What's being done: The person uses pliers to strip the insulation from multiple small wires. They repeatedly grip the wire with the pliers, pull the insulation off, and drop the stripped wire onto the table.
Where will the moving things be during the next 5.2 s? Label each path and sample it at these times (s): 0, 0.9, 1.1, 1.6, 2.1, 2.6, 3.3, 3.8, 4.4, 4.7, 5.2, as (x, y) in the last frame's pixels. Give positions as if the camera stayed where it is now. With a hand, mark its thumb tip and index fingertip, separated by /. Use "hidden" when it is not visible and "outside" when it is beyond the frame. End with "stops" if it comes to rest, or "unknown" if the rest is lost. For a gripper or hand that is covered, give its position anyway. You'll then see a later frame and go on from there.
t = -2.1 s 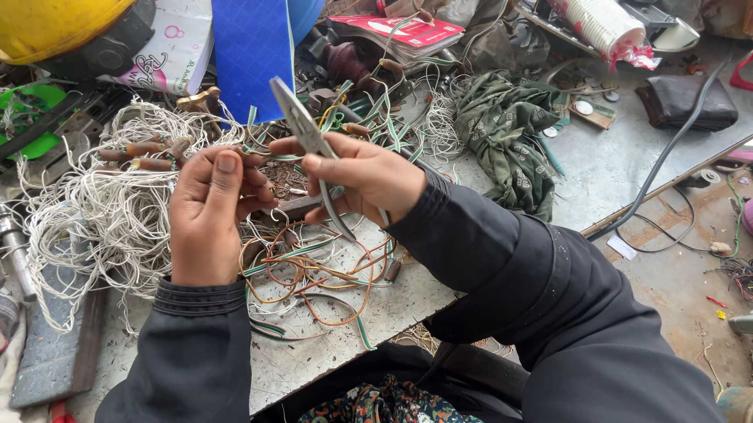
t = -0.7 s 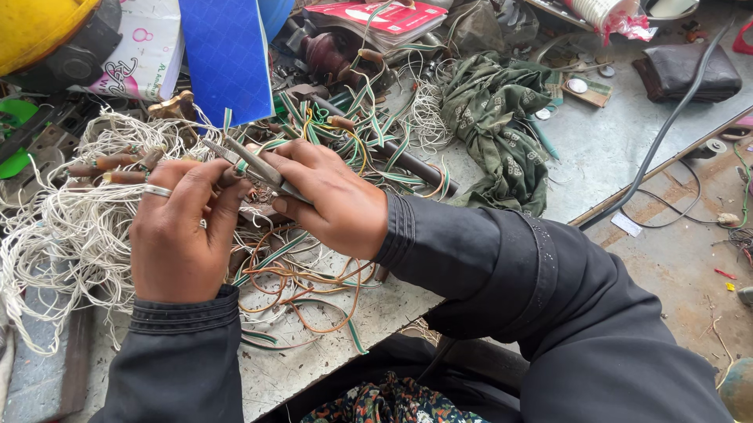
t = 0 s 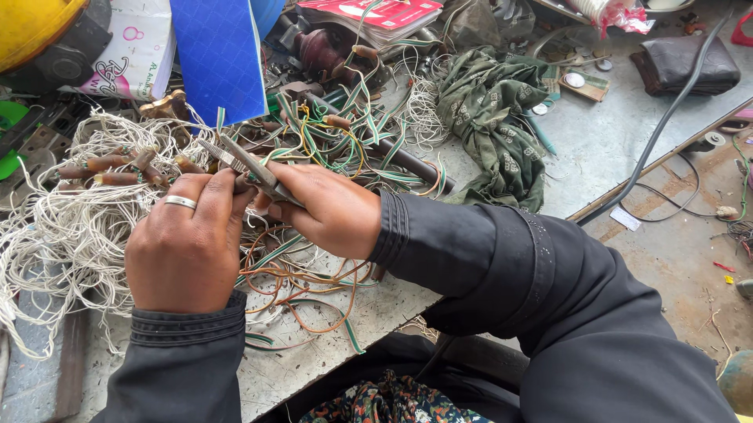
metal needle-nose pliers: (265, 177) (261, 179) (258, 177) (269, 170) (265, 169) (271, 174) (269, 177) (273, 167) (274, 156) (280, 157) (284, 170)
small brown cylinder with striped wire: (241, 183) (238, 191) (238, 188) (247, 185) (243, 182) (246, 188) (249, 195) (253, 197) (233, 180) (237, 180) (200, 169)
left hand: (244, 197)/(225, 172) (255, 194)/(228, 202) (258, 184)/(245, 202) (265, 185)/(246, 200) (264, 177)/(222, 186) (224, 172)/(262, 214) (235, 177)/(265, 215) (231, 179)/(259, 207) (234, 193)/(235, 173) (242, 192)/(235, 172) (213, 176)/(199, 164)
right hand: (275, 212)/(255, 189) (269, 205)/(270, 182) (286, 191)/(271, 165) (293, 188)/(275, 159) (275, 193)/(271, 176) (273, 189)/(271, 172) (275, 203)/(267, 201) (280, 197)/(269, 183) (271, 177)/(255, 164) (275, 175)/(255, 161) (276, 189)/(256, 182)

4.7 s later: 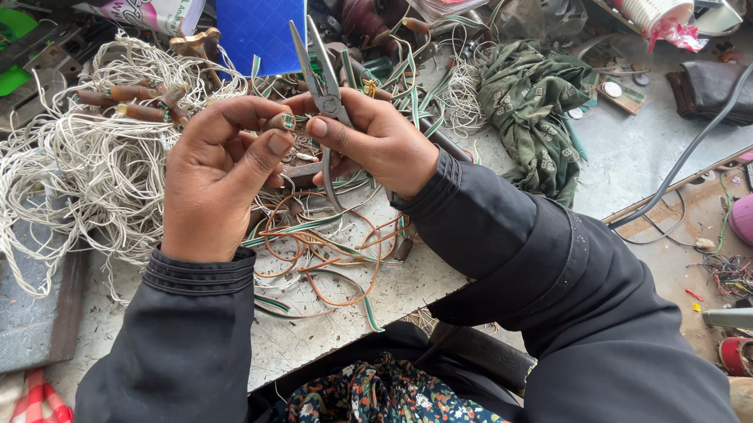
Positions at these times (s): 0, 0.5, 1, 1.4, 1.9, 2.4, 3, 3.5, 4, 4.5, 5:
metal needle-nose pliers: (331, 107) (336, 120) hidden hidden hidden hidden (434, 74) stops
small brown cylinder with striped wire: (280, 122) (233, 105) hidden hidden hidden hidden hidden hidden hidden hidden hidden
small brown cylinder with striped wire: hidden hidden hidden hidden (353, 24) (316, 69) (274, 120) (253, 132) (231, 144) (210, 156) (164, 113)
amber-brown cylinder with wire: hidden hidden hidden hidden hidden hidden hidden hidden hidden (307, 138) (257, 182)
looped orange wire: (329, 250) (329, 250) (329, 250) (329, 250) (329, 250) (329, 250) (329, 250) (302, 241) (272, 225) (297, 211) (265, 172)
left hand: (285, 136)/(279, 113) (246, 115)/(233, 98) (270, 125)/(246, 91) (280, 145)/(275, 135) (312, 153)/(305, 134) (304, 143)/(299, 136) (296, 142)/(284, 104) (134, 75)/(159, 105) (130, 68)/(166, 110) (283, 157)/(279, 130) (197, 90)/(219, 103)
right hand: (319, 126)/(294, 107) (321, 140)/(293, 130) (462, 35)/(472, 17) (327, 105)/(316, 77) outside outside (313, 111)/(294, 93) (322, 233)/(314, 221) (300, 312)/(281, 278) (307, 146)/(293, 128) (288, 145)/(286, 109)

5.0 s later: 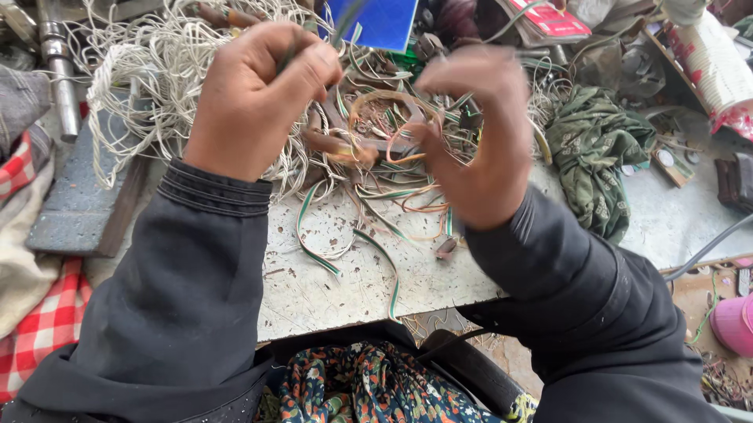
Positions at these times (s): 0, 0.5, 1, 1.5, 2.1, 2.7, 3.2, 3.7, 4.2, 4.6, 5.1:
metal needle-nose pliers: (514, 100) (514, 100) (514, 100) (514, 100) (570, 45) outside (355, 148) (362, 140) (374, 122) (387, 109) (393, 103)
small brown cylinder with striped wire: (288, 59) (353, 94) hidden hidden hidden hidden outside (290, 26) (343, 78) (349, 81) (351, 74)
amber-brown cylinder with wire: (347, 150) (385, 103) (488, 51) (390, 96) (348, 52) (308, 22) (303, 63) (322, 66) hidden hidden hidden
looped orange wire: (394, 141) (374, 184) (393, 225) stops
left hand: (329, 46)/(339, 65) (360, 77)/(367, 86) (375, 83)/(363, 48) (392, 125)/(409, 67) (349, 66)/(347, 44) (315, 49)/(300, 31) (272, 22)/outside (304, 35)/(278, 18) (355, 89)/(342, 67) (356, 95)/(347, 63) (355, 85)/(351, 53)
right hand: (401, 123)/(422, 89) (369, 139)/(393, 80) (459, 55)/(488, 16) (402, 112)/(431, 38) (527, 108)/(530, 101) outside (376, 169)/(344, 164) (362, 174)/(354, 155) (372, 154)/(357, 131) (415, 123)/(364, 135) (405, 160)/(360, 129)

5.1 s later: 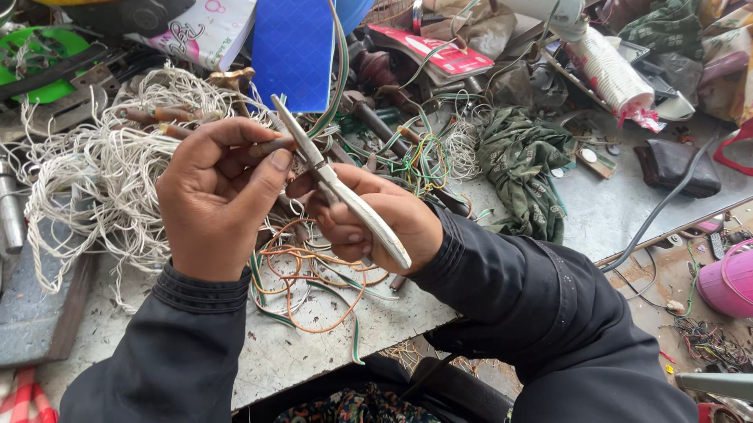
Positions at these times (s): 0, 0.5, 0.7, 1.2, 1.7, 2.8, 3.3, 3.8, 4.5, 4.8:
metal needle-nose pliers: (316, 162) (319, 152) (320, 152) (326, 155) (332, 151) (330, 164) (335, 171) (338, 172) (344, 165) (338, 162)
small brown cylinder with striped wire: (273, 147) (286, 157) (289, 157) (296, 154) (311, 159) (311, 170) (311, 174) (319, 182) (324, 175) (314, 172)
left hand: (279, 155)/(269, 130) (292, 165)/(282, 145) (295, 164)/(284, 147) (301, 163)/(289, 152) (319, 173)/(298, 156) (319, 183)/(311, 168) (323, 181)/(301, 177) (335, 192)/(309, 179) (337, 189)/(312, 169) (330, 182)/(315, 163)
right hand: (336, 209)/(294, 189) (343, 175)/(311, 179) (369, 158)/(314, 173) (343, 192)/(310, 168) (334, 174)/(330, 137) (329, 190)/(328, 176) (331, 197)/(321, 149) (344, 197)/(338, 159) (326, 200)/(330, 177) (316, 211)/(314, 188)

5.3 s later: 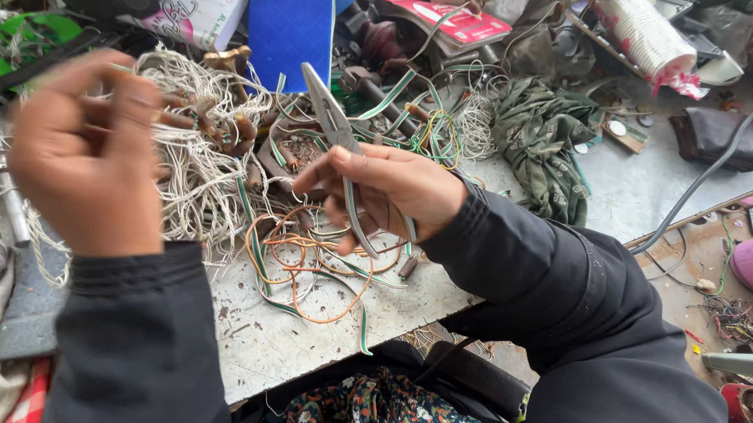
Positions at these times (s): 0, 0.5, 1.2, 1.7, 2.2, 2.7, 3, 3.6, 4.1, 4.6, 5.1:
metal needle-nose pliers: (341, 139) (335, 177) (398, 58) (366, 132) (362, 152) (337, 164) (355, 147) (320, 178) (329, 162) (328, 157) (327, 155)
small brown cylinder with striped wire: hidden hidden hidden hidden hidden hidden (245, 130) (222, 113) (259, 127) (310, 163) (312, 160)
left hand: (147, 93)/(120, 82) (197, 117)/(186, 101) (329, 192)/(336, 154) (331, 194)/(329, 179) (327, 182)/(326, 139) (319, 174)/(314, 148) (252, 121)/(242, 111) (235, 115)/(220, 105) (274, 133)/(260, 122) (323, 170)/(310, 152) (325, 166)/(310, 148)
right hand: (344, 146)/(304, 186) (341, 171)/(288, 211) (381, 87)/(382, 95) (367, 172)/(380, 148) (372, 181)/(378, 158) (335, 183)/(338, 153) (335, 202)/(340, 166) (322, 192)/(298, 176) (323, 176)/(310, 170) (323, 180)/(319, 162) (322, 183)/(313, 157)

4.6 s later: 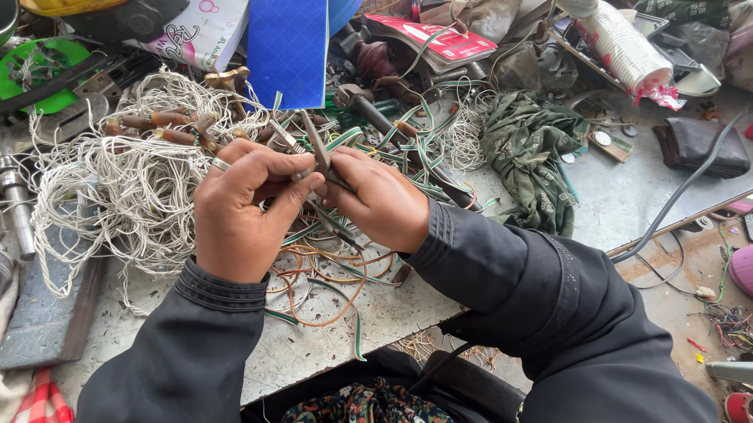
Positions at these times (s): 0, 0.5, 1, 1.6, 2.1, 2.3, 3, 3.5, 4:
metal needle-nose pliers: (322, 168) (320, 166) (323, 155) (309, 171) (319, 151) (317, 150) (315, 156) (316, 151) (318, 158)
small brown cylinder with striped wire: (304, 174) (305, 170) (298, 167) (274, 164) (279, 141) (280, 142) (284, 155) (290, 155) (274, 140)
left hand: (316, 180)/(303, 163) (318, 176)/(303, 159) (316, 175)/(275, 134) (295, 161)/(280, 136) (281, 159)/(265, 145) (285, 158)/(267, 150) (299, 166)/(272, 161) (303, 167)/(280, 159) (282, 146)/(265, 132)
right hand: (318, 189)/(314, 173) (316, 193)/(308, 168) (323, 186)/(331, 165) (312, 210)/(323, 168) (316, 190)/(339, 147) (322, 183)/(339, 159) (310, 204)/(334, 175) (303, 207)/(323, 186) (308, 209)/(324, 195)

